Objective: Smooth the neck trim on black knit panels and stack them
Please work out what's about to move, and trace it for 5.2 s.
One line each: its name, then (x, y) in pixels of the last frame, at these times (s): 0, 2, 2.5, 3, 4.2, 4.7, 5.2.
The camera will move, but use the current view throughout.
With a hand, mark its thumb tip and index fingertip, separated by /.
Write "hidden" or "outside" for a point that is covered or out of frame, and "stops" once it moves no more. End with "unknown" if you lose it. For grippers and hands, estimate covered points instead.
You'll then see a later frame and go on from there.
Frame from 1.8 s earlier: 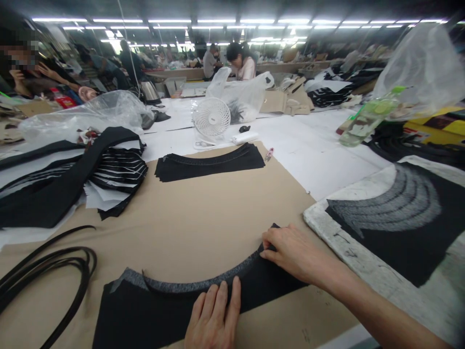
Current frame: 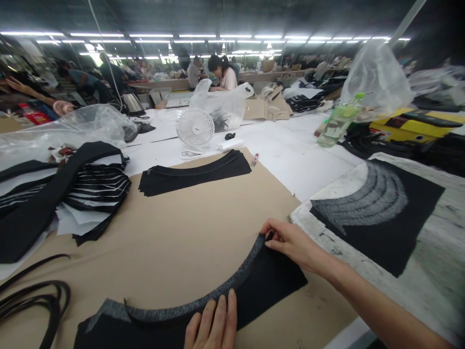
narrow black trim strip: (207, 306) (209, 306) (210, 305) (205, 307) (197, 327) hidden hidden
right hand: (269, 244)/(263, 237) (269, 233)/(267, 235) (268, 234)/(264, 227) (266, 233)/(263, 229) (225, 223)/(233, 213) unknown

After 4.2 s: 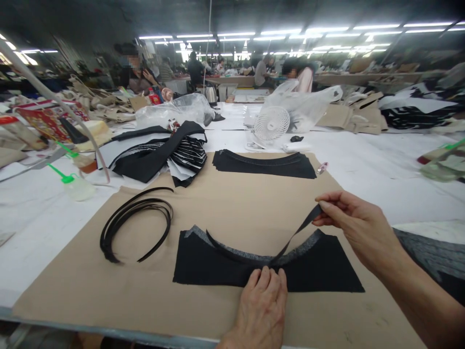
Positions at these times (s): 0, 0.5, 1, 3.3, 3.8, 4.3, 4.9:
narrow black trim strip: (267, 266) hidden hidden outside (268, 325) (266, 302) (259, 277)
left hand: (287, 297)/(285, 271) (286, 298)/(284, 271) (237, 283)/(246, 264) outside (255, 327)/(265, 346) (245, 292)/(245, 307) (238, 263)/(237, 278)

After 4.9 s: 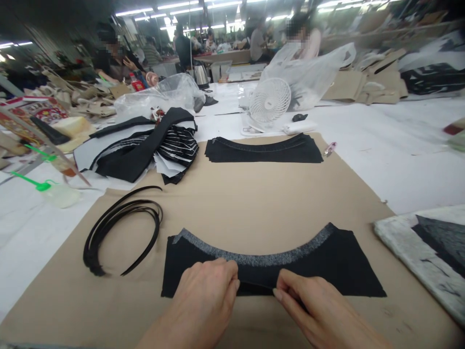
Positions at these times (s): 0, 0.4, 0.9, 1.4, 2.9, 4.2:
narrow black trim strip: (257, 288) (256, 275) (253, 270) (251, 268) (258, 273) (262, 276)
left hand: (232, 274)/(230, 292) (237, 266)/(234, 283) (235, 262)/(233, 273) (233, 262)/(231, 272) (237, 267)/(235, 277) (235, 269)/(235, 284)
right hand: (277, 286)/(286, 306) (274, 273)/(281, 293) (271, 265)/(273, 278) (271, 265)/(272, 276) (280, 269)/(284, 282) (289, 272)/(294, 287)

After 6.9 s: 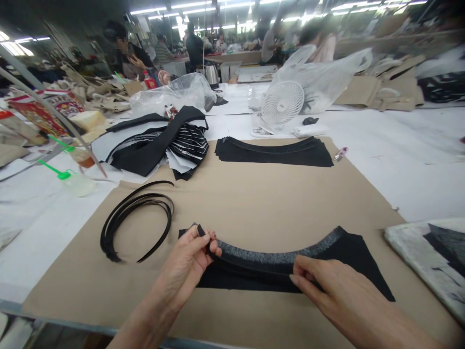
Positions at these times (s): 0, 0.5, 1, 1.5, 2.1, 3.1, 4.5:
narrow black trim strip: (269, 276) (274, 275) (272, 270) (268, 261) (269, 264) (265, 260) (264, 259)
left hand: (216, 234)/(209, 236) (254, 279)/(258, 267) (257, 268)/(255, 273) (247, 257)/(251, 264) (251, 258)/(252, 264) (246, 255)/(248, 262) (244, 255)/(246, 260)
right hand: (296, 271)/(308, 291) (296, 270)/(304, 288) (294, 265)/(297, 281) (287, 258)/(292, 273) (290, 260)/(291, 272) (284, 256)/(286, 270) (281, 255)/(284, 268)

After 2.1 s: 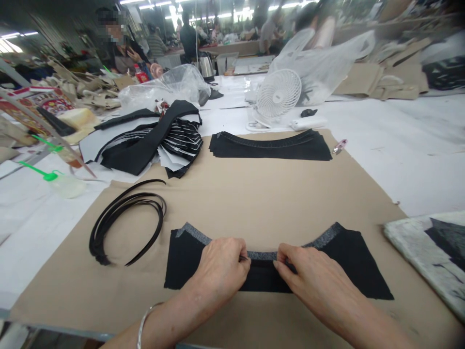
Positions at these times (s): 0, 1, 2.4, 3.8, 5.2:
left hand: (244, 258)/(245, 264) (238, 255)/(240, 262) (236, 255)/(239, 260) (250, 264)/(262, 265) (253, 273)/(269, 262)
right hand: (284, 260)/(285, 271) (278, 255)/(280, 269) (274, 254)/(278, 268) (275, 255)/(280, 257) (308, 256)/(307, 262)

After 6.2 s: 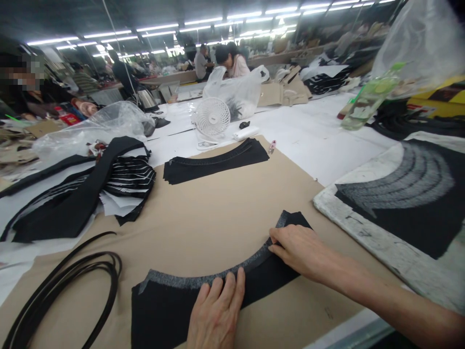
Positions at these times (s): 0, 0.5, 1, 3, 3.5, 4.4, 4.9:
narrow black trim strip: (222, 281) (223, 281) (226, 279) (229, 280) (229, 280) (237, 275) (232, 279)
right hand: (276, 246)/(280, 250) (274, 246)/(277, 247) (280, 243)/(284, 238) (291, 227)/(289, 224) (290, 227)/(288, 226) (274, 269)/(260, 252) (245, 294)/(232, 285)

